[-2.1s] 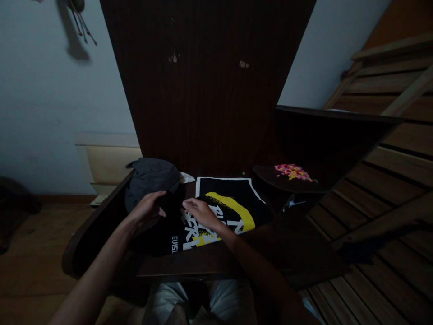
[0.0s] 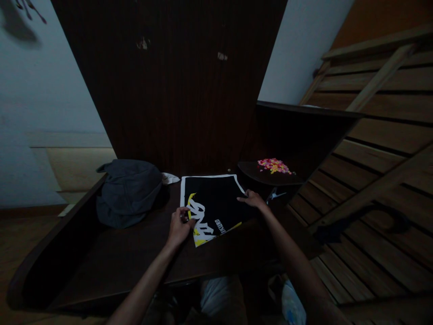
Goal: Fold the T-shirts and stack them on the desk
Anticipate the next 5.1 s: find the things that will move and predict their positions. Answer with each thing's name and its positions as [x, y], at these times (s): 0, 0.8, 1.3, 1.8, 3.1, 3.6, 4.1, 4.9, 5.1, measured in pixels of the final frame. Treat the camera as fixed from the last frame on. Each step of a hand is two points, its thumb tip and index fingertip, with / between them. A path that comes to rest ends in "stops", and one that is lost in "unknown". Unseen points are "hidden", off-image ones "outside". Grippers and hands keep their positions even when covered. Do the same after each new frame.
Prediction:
black T-shirt with yellow and white print: [216, 208] [211, 202] [209, 211] [206, 220] [215, 196] stops
left hand: [194, 220]/[189, 211] [187, 208]/[186, 192] [181, 215]/[182, 199] [177, 227]/[179, 209] [193, 194]/[190, 182] [190, 192]/[187, 180] [194, 191]/[191, 189] [193, 193]/[193, 190] [194, 194]/[192, 189]
right hand: [238, 199]/[243, 197] [235, 197]/[236, 195] [234, 207]/[237, 206] [228, 219]/[229, 214] [235, 195]/[236, 182] [237, 196]/[241, 181] [236, 195]/[241, 193] unknown

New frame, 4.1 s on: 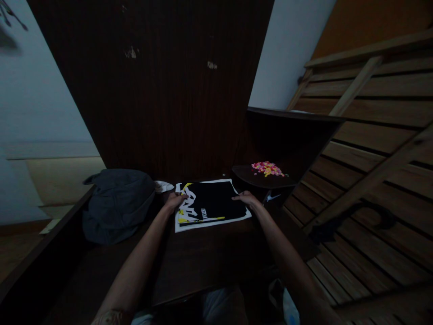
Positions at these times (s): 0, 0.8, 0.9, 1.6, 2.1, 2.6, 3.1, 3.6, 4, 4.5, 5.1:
left hand: [189, 198]/[186, 196] [189, 200]/[188, 198] [189, 202]/[187, 196] [189, 204]/[186, 188] [188, 203]/[185, 188] [188, 203]/[186, 192] [204, 201]/[198, 190] [199, 195]/[196, 186] [206, 207]/[202, 195] [203, 223]/[202, 208] [189, 239]/[193, 220]

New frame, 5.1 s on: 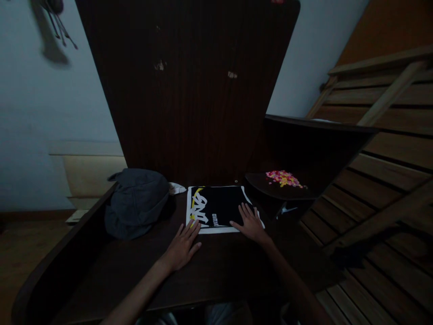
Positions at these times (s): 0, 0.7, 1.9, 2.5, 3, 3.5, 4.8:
gray T-shirt with black lettering: [137, 202] [139, 198] [153, 207] [163, 210] [160, 214] [155, 208] [183, 218]
left hand: [199, 244]/[203, 225] [142, 213]/[141, 204] [178, 203]/[194, 193] [172, 192]/[176, 195] [175, 169]/[171, 174] [144, 162]/[139, 163] [139, 181]/[138, 183]
right hand: [232, 222]/[239, 207] [215, 224]/[216, 211] [189, 213]/[188, 211] [204, 196]/[203, 200] [159, 251]/[164, 235] [176, 227]/[176, 224] [226, 202]/[229, 206]

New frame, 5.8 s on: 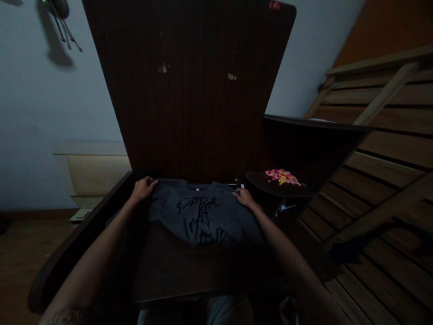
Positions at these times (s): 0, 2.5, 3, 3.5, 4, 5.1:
gray T-shirt with black lettering: [198, 214] [194, 219] [196, 225] [197, 239] stops
right hand: [234, 194]/[234, 196] [241, 201]/[241, 204] [248, 222]/[245, 216] [247, 223]/[247, 223] [228, 206]/[231, 199] [238, 224]/[244, 234]

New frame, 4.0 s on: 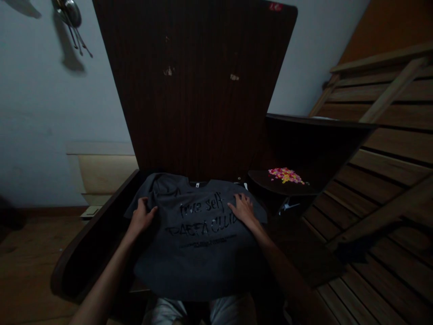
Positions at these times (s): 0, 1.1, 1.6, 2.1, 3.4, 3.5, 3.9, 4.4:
left hand: [156, 206]/[148, 200] [134, 210]/[132, 213] [145, 203]/[140, 201] [146, 172]/[140, 174] [141, 183]/[138, 185] [142, 186]/[139, 188] [133, 188]/[131, 189] unknown
right hand: [231, 204]/[234, 197] [241, 221]/[247, 230] [196, 213]/[195, 210] [166, 214]/[164, 198] [168, 203]/[171, 188] [167, 199]/[169, 185] [149, 197]/[154, 181] [156, 190]/[157, 182]

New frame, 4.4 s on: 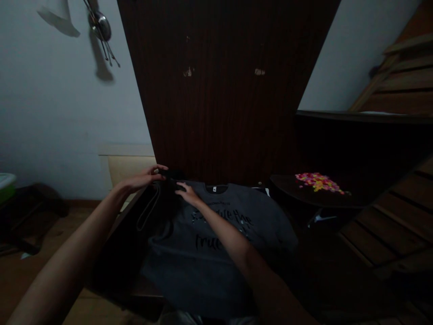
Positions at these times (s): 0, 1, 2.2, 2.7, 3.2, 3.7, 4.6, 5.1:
gray T-shirt with black lettering: [210, 243] [215, 244] [215, 244] [218, 243] stops
right hand: [174, 191]/[175, 183] [208, 202]/[210, 202] [246, 189]/[246, 188] [254, 190]/[254, 188] [247, 189]/[246, 186] [237, 182]/[238, 182] [187, 186]/[187, 186] [179, 180]/[180, 178]

